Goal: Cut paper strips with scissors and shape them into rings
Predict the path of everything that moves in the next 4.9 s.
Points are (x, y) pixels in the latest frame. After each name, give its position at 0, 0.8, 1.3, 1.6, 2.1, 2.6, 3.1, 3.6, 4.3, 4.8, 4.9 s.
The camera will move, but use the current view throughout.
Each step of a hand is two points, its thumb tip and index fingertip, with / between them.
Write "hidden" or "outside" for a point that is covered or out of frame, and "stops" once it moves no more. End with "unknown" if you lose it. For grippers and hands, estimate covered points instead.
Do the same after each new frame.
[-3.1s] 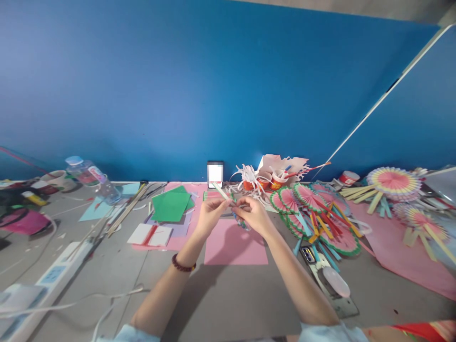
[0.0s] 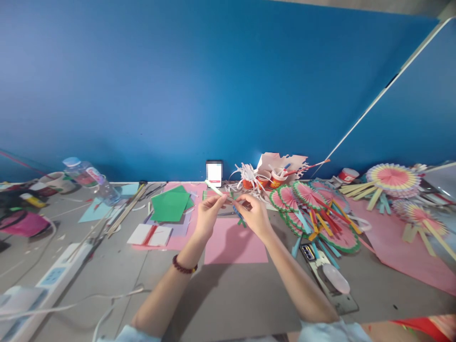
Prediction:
left hand: (227, 196)/(229, 200) (233, 207)/(232, 206) (234, 208)/(234, 204) (228, 202)/(229, 202) (231, 203)/(232, 202) (233, 204)/(234, 204) (230, 199)/(231, 202) stops

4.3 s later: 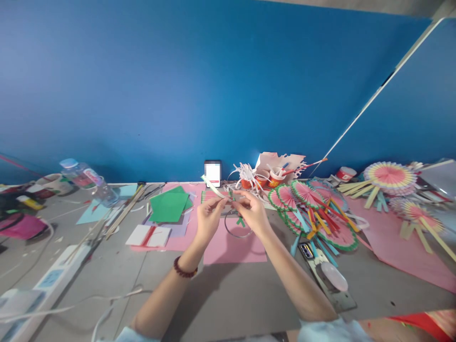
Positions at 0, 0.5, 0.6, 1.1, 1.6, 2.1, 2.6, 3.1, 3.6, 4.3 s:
green paper strip: (229, 207) (229, 204) (229, 204) (228, 203) (226, 200) (221, 197) (219, 196) (220, 199) (228, 205) (231, 204)
left hand: (228, 199)/(230, 201) (228, 199)/(228, 199) (229, 199)/(228, 201) (224, 197)/(224, 200) (219, 194)/(220, 198) (212, 190)/(212, 193) (200, 186)/(200, 188) (199, 187)/(196, 183) (225, 206)/(229, 202) (229, 206)/(231, 206)
right hand: (233, 203)/(232, 194) (233, 201)/(233, 196) (235, 202)/(232, 196) (233, 202)/(231, 200) (233, 203)/(232, 195) (232, 204)/(233, 205) (234, 203)/(237, 206) (233, 204)/(236, 207) (231, 207)/(230, 207) (237, 205)/(232, 207)

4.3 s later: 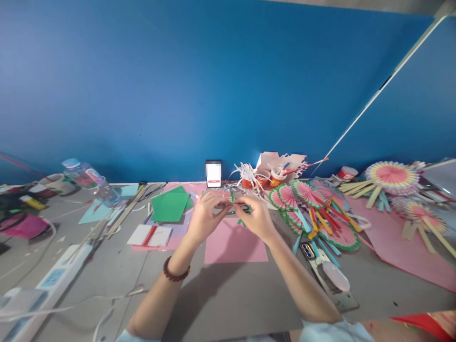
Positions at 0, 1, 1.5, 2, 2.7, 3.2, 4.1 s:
green paper strip: (232, 203) (233, 204) (235, 194) (236, 195) (237, 201) (232, 202) (238, 196)
left hand: (231, 206)/(232, 206) (228, 204)/(230, 207) (231, 206)/(234, 209) (229, 201)/(224, 200) (233, 204)/(230, 205) (234, 203)/(229, 202) (224, 202)/(224, 202)
right hand: (238, 205)/(233, 207) (237, 205)/(234, 206) (243, 197)/(241, 198) (244, 196)/(245, 200) (244, 200)/(242, 199) (231, 208)/(231, 205) (254, 190)/(253, 192)

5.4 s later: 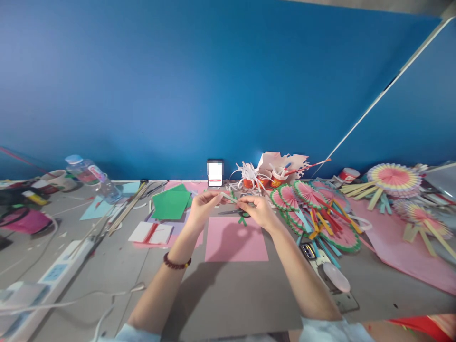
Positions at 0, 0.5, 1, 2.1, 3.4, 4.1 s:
green paper strip: (229, 198) (229, 197) (232, 198) (237, 218) (194, 180) (200, 183)
white tape backing strip: (229, 197) (229, 196) (231, 197) hidden (255, 150) hidden
left hand: (224, 194)/(225, 198) (220, 193)/(221, 196) (229, 199)/(232, 202) (233, 205)/(237, 203) (189, 183)/(192, 184) (194, 183)/(198, 187)
right hand: (237, 202)/(235, 208) (246, 205)/(235, 195) (239, 200)/(232, 199) (242, 202)/(236, 202) (258, 166)/(255, 163) unknown

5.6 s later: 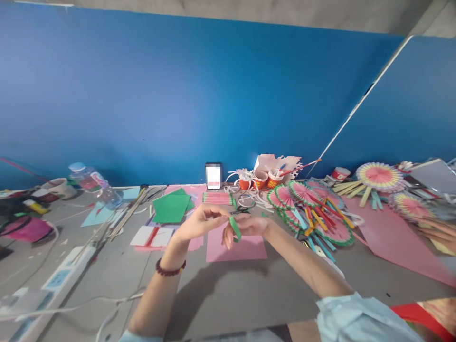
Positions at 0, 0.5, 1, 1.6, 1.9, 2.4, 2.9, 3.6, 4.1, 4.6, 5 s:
green paper strip: (234, 227) (242, 248) (222, 255) (218, 259) (218, 259) (218, 260) (218, 260) (220, 259) (228, 259) stops
left hand: (228, 221)/(231, 221) (224, 231)/(230, 225) unknown
right hand: (238, 225)/(238, 239) (235, 241)/(234, 242) (214, 254)/(223, 259) (211, 255)/(215, 264) (211, 256)/(215, 264) (213, 258)/(217, 265) (214, 258)/(218, 264) (214, 259)/(217, 264) (224, 256)/(230, 262) (232, 257)/(234, 263) (232, 257)/(234, 263)

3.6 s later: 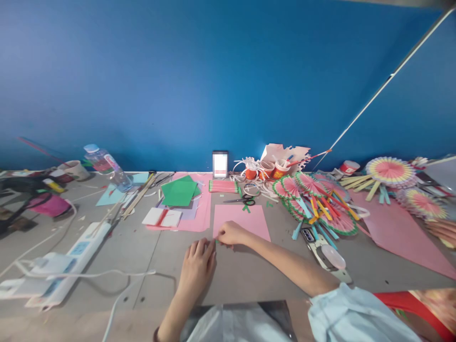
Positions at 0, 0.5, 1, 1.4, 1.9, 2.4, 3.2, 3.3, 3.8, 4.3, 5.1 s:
green paper strip: (224, 241) (233, 241) (233, 242) (233, 242) (233, 242) (232, 241) (232, 241) (232, 241) (238, 241) stops
left hand: (211, 253)/(215, 242) (210, 254)/(216, 242) (210, 253)/(216, 242) (209, 253)/(215, 242) (209, 253)/(214, 241) (208, 251)/(214, 241) (222, 256)/(226, 241) stops
right hand: (219, 241)/(222, 246) (229, 238)/(234, 244) (236, 240)/(238, 246) (236, 241)/(238, 246) (236, 241)/(237, 246) (235, 241)/(236, 245) (234, 240)/(238, 246) (234, 240)/(238, 247) (244, 239)/(248, 246) (247, 241)/(249, 247) (247, 242)/(249, 247)

